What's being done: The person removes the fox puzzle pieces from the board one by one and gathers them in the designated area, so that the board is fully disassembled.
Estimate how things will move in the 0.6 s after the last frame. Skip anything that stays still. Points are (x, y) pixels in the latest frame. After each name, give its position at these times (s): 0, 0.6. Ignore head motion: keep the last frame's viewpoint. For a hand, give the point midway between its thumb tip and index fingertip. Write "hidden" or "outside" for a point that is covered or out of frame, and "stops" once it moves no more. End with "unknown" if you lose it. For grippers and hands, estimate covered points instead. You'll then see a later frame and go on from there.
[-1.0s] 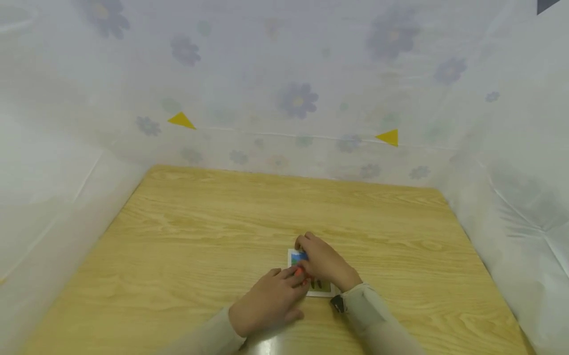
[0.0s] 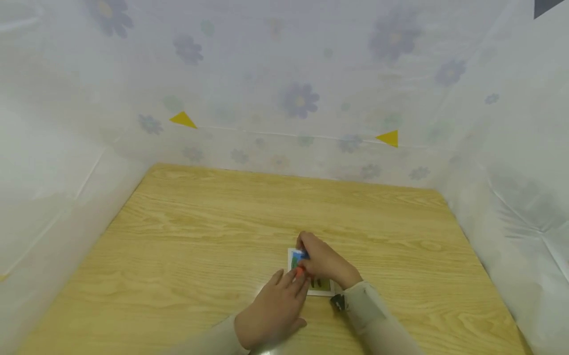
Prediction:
blue and green corner puzzle piece: (298, 257) (326, 238)
right hand: (302, 256) (327, 234)

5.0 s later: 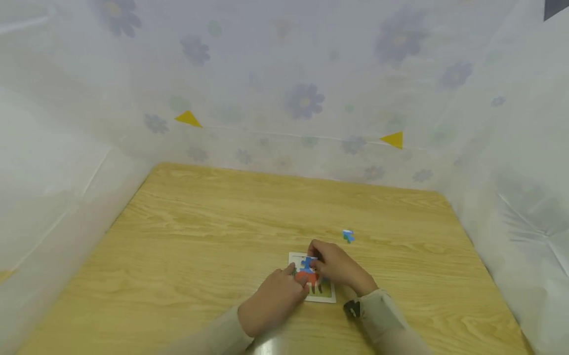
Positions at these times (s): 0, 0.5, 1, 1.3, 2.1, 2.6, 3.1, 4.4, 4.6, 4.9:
blue sky puzzle piece with fox ear: (309, 262) (309, 262) (315, 251) (346, 234) (366, 236) stops
right hand: (312, 262) (312, 262) (318, 248) (349, 233) (370, 235) (368, 235) (359, 235) (325, 266) stops

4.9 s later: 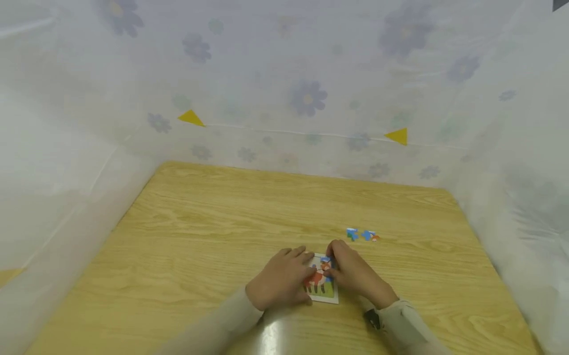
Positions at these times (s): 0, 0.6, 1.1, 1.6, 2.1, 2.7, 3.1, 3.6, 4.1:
fox head corner puzzle piece: (326, 263) (331, 263) (379, 234) (394, 237) stops
left hand: (316, 288) (318, 289) (317, 288) (318, 288) (318, 289) (308, 278) (301, 278) stops
right hand: (329, 264) (332, 264) (379, 234) (394, 234) (389, 235) (391, 230) (336, 253) (302, 275) (302, 277)

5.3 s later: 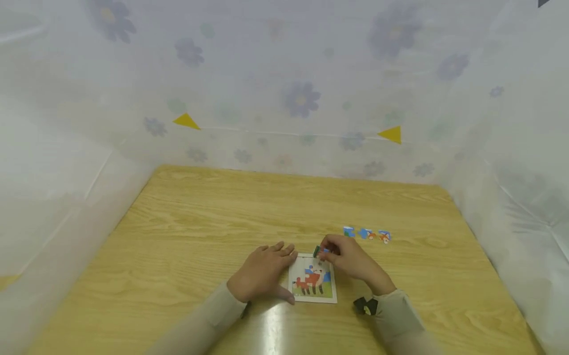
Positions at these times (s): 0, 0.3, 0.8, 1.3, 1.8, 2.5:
orange puzzle piece with dark green edge: (321, 252) (344, 239) (352, 245) (352, 247) (351, 247) hidden
right hand: (322, 256) (348, 241) (356, 243) (355, 246) (350, 240) (322, 257)

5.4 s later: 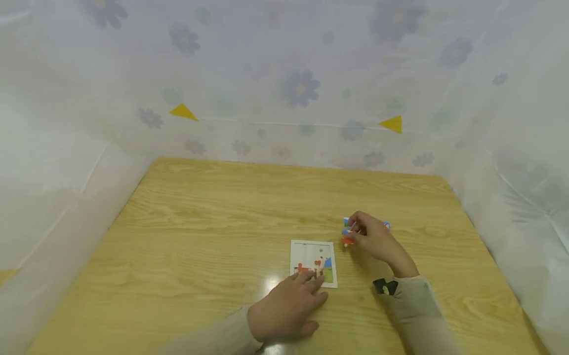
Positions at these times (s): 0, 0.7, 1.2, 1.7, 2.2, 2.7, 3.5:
orange and blue fox body puzzle piece: (348, 238) (368, 239) stops
left hand: (322, 310) (324, 311) (324, 311) (323, 308) (314, 268) stops
right hand: (350, 231) (372, 235) (368, 239) (371, 241) (337, 252) (326, 262) (325, 261)

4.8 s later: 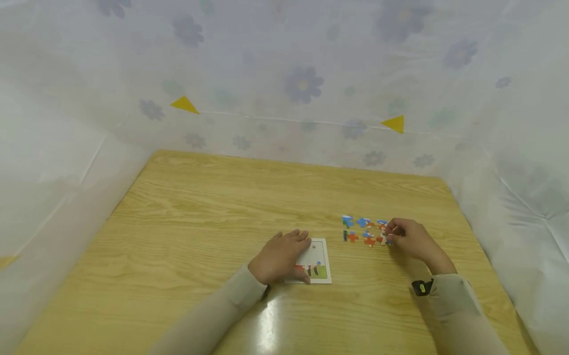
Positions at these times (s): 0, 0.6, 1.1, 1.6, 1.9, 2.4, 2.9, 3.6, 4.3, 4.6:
left hand: (312, 261) (312, 261) (307, 262) (290, 271) stops
right hand: (389, 236) (387, 239) (383, 237) (326, 260) (299, 269) (298, 270) (298, 270) (299, 267) (297, 269) (301, 266)

